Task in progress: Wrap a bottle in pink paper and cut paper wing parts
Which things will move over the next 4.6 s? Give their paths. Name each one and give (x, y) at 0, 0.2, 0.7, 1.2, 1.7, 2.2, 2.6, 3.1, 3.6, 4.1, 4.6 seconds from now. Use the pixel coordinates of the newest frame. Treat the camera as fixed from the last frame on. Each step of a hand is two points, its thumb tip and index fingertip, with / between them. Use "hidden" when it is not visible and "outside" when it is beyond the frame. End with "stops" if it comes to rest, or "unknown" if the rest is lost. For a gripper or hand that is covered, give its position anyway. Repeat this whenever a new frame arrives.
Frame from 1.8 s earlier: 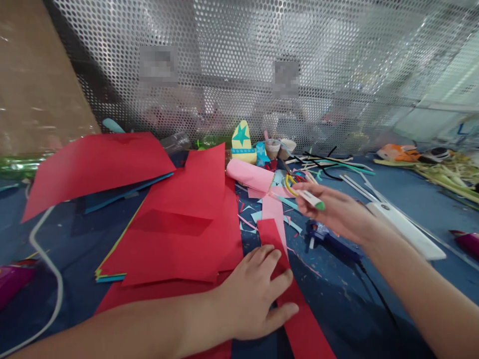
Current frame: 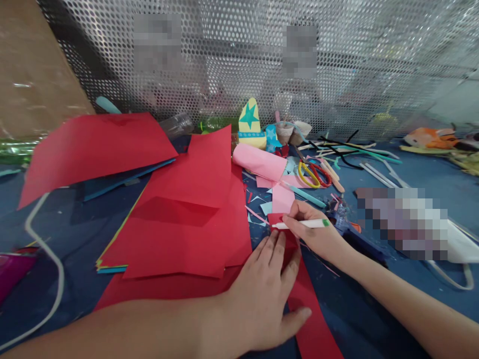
red paper strip: (301, 289) (301, 289) (301, 289) (301, 289) (301, 289) (303, 290) (319, 248) (283, 229) (279, 284) (283, 291) (306, 281)
white marker with green end: (302, 224) (301, 224) (306, 220) (313, 220) (317, 223) (341, 218) (328, 214) (357, 196) (323, 214) (333, 206) (308, 216)
left hand: (312, 312)/(299, 253) (313, 313)/(299, 253) (312, 312)/(297, 254) (312, 311)/(299, 253) (312, 312)/(299, 254) (308, 302)/(305, 265) (284, 223)/(277, 219) (276, 228)/(262, 230) (286, 245)/(275, 251) (301, 280)/(289, 245) (305, 287)/(291, 245)
right hand: (282, 217)/(295, 224) (283, 217)/(295, 224) (288, 212)/(300, 220) (296, 212)/(309, 219) (299, 217)/(312, 222) (310, 200)/(317, 209) (317, 203)/(305, 218) (327, 197)/(330, 191) (299, 218)/(299, 210) (320, 194)/(306, 195) (292, 207)/(294, 212)

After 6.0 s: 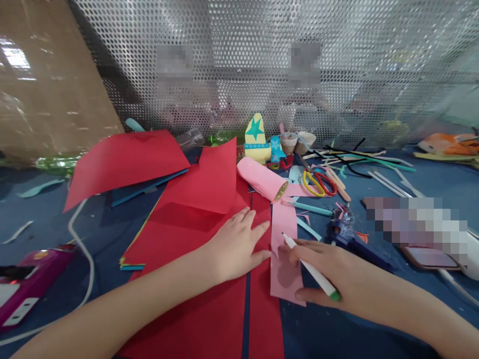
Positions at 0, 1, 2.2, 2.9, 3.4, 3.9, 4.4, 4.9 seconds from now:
red paper strip: (261, 281) (262, 248) stops
long pink paper strip: (285, 251) (318, 305) (310, 304) (311, 306) (311, 306) (311, 306) (311, 305) (316, 302)
white marker with green end: (311, 267) (328, 231) (308, 242) (308, 242) (317, 236) (324, 238) (345, 227) (346, 229)
left hand: (269, 251)/(266, 223) (310, 324)/(311, 272) (314, 337)/(308, 285) (313, 334)/(309, 286) (313, 333)/(309, 285) (311, 334)/(308, 286) (311, 331)/(309, 284) (314, 295)/(314, 281)
right hand: (303, 290)/(295, 274) (310, 217)/(305, 223) (289, 234)/(298, 240) (288, 234)/(298, 240) (299, 228)/(311, 234) (308, 233)/(319, 237) (320, 210)/(322, 219) (318, 208)/(317, 217)

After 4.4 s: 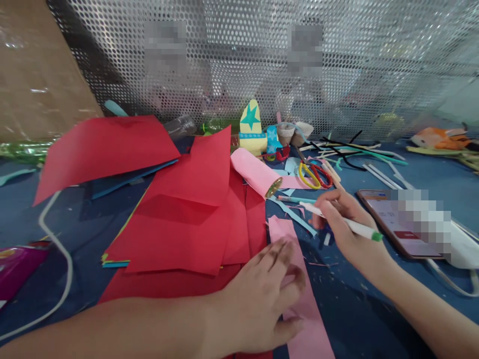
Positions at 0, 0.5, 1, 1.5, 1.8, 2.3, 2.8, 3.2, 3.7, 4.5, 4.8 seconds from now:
long pink paper strip: (304, 297) (312, 298) (289, 221) (309, 273) (316, 295) (307, 299) stops
white marker with green end: (343, 220) (349, 223) (361, 218) (358, 199) (315, 225) (315, 237) (301, 241) (300, 242) (299, 241) (313, 233) (317, 235)
left hand: (304, 324)/(302, 277) (309, 290)/(309, 276) (275, 211)/(262, 207) (301, 269)/(299, 219) (298, 268)/(294, 258) (306, 313)/(299, 276) (306, 310)/(299, 274) stops
right hand: (317, 203)/(318, 213) (315, 202)/(313, 211) (325, 220)/(322, 207) (318, 200)/(326, 194) (300, 228)/(292, 224) (297, 226)/(295, 229) (282, 233)/(294, 240) (280, 238)/(291, 245) (282, 234)/(291, 242) (294, 227)/(308, 235) (299, 230)/(311, 237)

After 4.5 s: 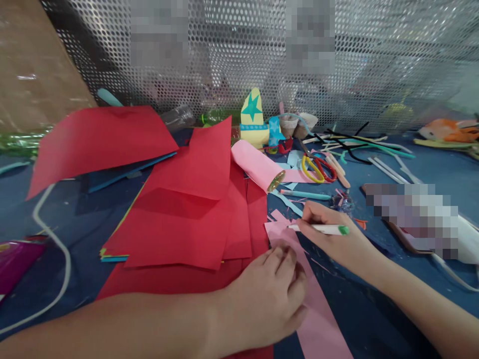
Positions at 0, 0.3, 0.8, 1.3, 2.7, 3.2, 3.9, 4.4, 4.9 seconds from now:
long pink paper strip: (311, 294) (311, 294) (311, 294) (311, 294) (242, 259) (255, 276) (264, 271) (273, 271) (268, 271)
white marker with green end: (319, 228) (323, 231) (364, 202) (309, 196) stops
yellow and red scissors: (315, 167) (315, 167) (315, 167) (315, 167) (346, 159) (315, 233) (315, 231) (312, 228) (313, 227)
left hand: (309, 304)/(302, 268) (307, 303)/(302, 268) (301, 291)/(300, 261) (283, 254)/(268, 210) (264, 186)/(263, 196) (267, 181)/(265, 198) (273, 187)/(268, 205) (276, 188)/(275, 200) (274, 187)/(273, 198)
right hand: (297, 222)/(311, 230) (303, 224)/(315, 232) (326, 191)/(329, 190) (307, 197)/(303, 181) (322, 145)/(311, 154) (303, 240)/(285, 245) (305, 241)/(281, 233) (301, 238)/(282, 238) (302, 239)/(284, 238)

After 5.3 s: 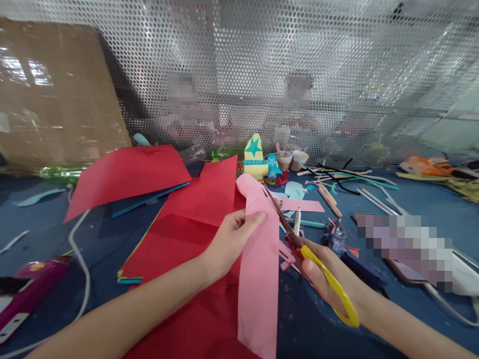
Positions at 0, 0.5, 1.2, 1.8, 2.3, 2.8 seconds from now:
long pink paper strip: (260, 271) (245, 263) (238, 251) (229, 245) (220, 246) (226, 248)
left hand: (267, 213)/(267, 226) (266, 210)/(259, 228) (263, 204)/(250, 224) (261, 205)/(246, 223) (258, 208)/(241, 224) (262, 213)/(250, 229)
right hand: (299, 259)/(289, 264) (301, 259)/(299, 267) (308, 262)/(305, 270) (306, 259)/(307, 269) (311, 271)/(308, 272) (313, 276)/(298, 266)

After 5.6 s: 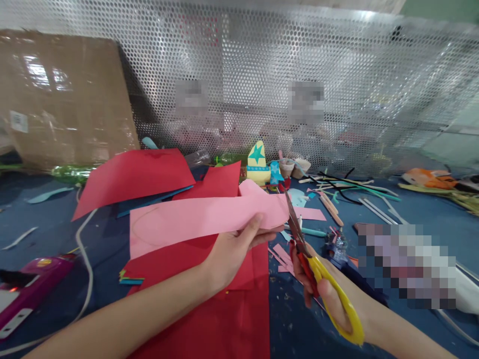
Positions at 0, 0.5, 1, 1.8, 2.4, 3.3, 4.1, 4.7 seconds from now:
long pink paper strip: (210, 217) (209, 218) (212, 218) (213, 209) (214, 195) (216, 182) (213, 175) (214, 177)
left hand: (262, 212)/(272, 211) (263, 215)/(275, 214) (264, 216)/(278, 221) (266, 212)/(269, 211) (259, 207)/(260, 211) (255, 202)/(258, 206) (266, 208)/(269, 221) (265, 207)/(271, 218)

